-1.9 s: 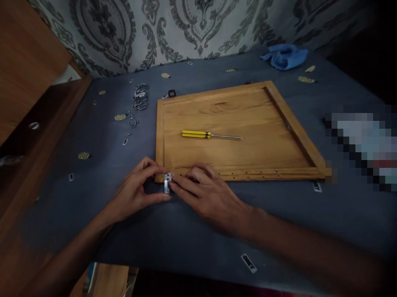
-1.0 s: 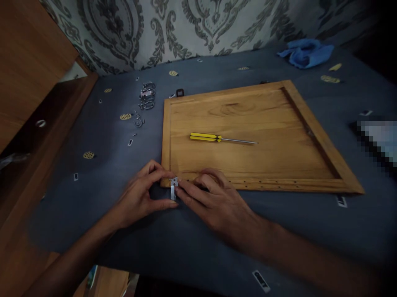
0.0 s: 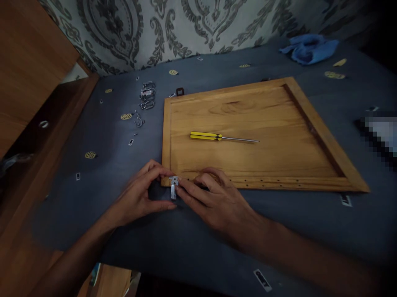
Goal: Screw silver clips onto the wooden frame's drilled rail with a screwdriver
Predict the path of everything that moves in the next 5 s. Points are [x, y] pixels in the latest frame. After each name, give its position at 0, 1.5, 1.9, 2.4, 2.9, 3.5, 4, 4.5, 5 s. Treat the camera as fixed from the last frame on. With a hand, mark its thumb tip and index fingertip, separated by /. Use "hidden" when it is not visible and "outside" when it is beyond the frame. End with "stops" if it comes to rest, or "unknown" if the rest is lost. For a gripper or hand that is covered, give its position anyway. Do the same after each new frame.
small screw: [135, 134] hidden hidden [134, 137] [161, 157] [176, 175] stops
left hand: [178, 204]/[175, 177] [133, 128]/[131, 126] [134, 134]/[137, 134] [131, 138]/[133, 139] [163, 160]/[160, 157] [172, 175]/[175, 177] [172, 176]/[175, 179] [174, 176]/[178, 180] [175, 176]/[179, 179]

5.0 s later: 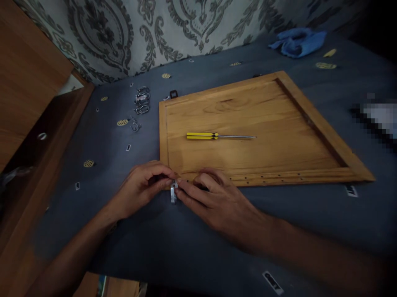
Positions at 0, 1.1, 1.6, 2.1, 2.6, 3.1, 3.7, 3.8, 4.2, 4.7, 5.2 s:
yellow-handled screwdriver: [215, 136] [215, 136] [215, 136] [215, 136] [215, 136] [215, 136] [215, 136] [215, 136] [215, 136] [215, 136] [218, 119]
left hand: [173, 179]/[178, 181] [176, 181]/[179, 179] [174, 205]/[173, 173] [179, 206]/[176, 180] [178, 205]/[176, 180] [179, 204]/[173, 185] [179, 205]/[173, 184] [179, 204]/[172, 184] [179, 205]/[173, 185] [177, 204]/[175, 182] [177, 205]/[175, 182]
right hand: [190, 197]/[176, 190] [187, 198]/[176, 191] [188, 198]/[176, 191] [188, 198]/[176, 191] [190, 197]/[175, 192] [171, 185]/[166, 189] [172, 182]/[169, 186] [172, 182]/[169, 186] [172, 184]/[168, 185] [220, 139]/[216, 135] [201, 138]/[217, 120]

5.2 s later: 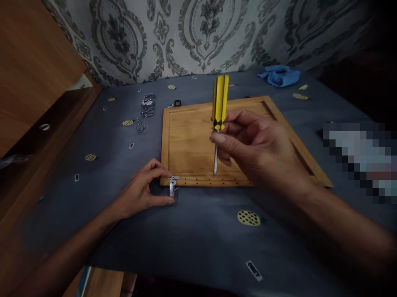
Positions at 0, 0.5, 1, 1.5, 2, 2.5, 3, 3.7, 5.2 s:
yellow-handled screwdriver: [218, 122] [195, 151] [187, 156] [173, 159] [170, 156] [167, 159] [173, 157] [183, 150] [176, 159]
right hand: [204, 136]/[216, 125] [182, 159]/[187, 144] [177, 164]/[181, 153] [170, 166]/[173, 160] [157, 165]/[171, 162] [162, 168]/[166, 165] [167, 169]/[172, 163] [166, 155]/[184, 151] [169, 166]/[178, 167]

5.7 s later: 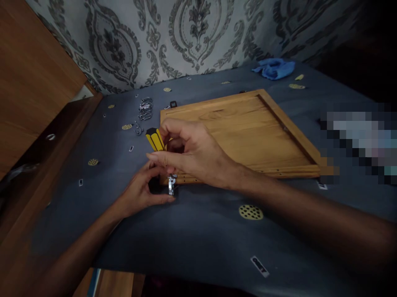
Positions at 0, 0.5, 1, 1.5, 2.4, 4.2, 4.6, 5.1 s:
yellow-handled screwdriver: [161, 151] [169, 146] [166, 151] [163, 156] [168, 147] hidden [169, 147] [170, 157]
right hand: [143, 156]/[168, 148] [146, 150]/[176, 143] [153, 156]/[169, 150] [150, 162]/[175, 157] [153, 154]/[173, 151] unknown

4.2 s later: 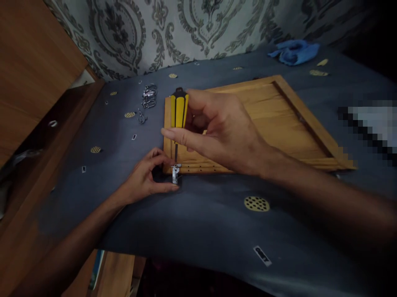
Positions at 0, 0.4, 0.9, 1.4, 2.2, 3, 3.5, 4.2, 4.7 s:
yellow-handled screwdriver: hidden [176, 132] [177, 142] [177, 141] [187, 107] [178, 130] [175, 140] [183, 121] [177, 133]

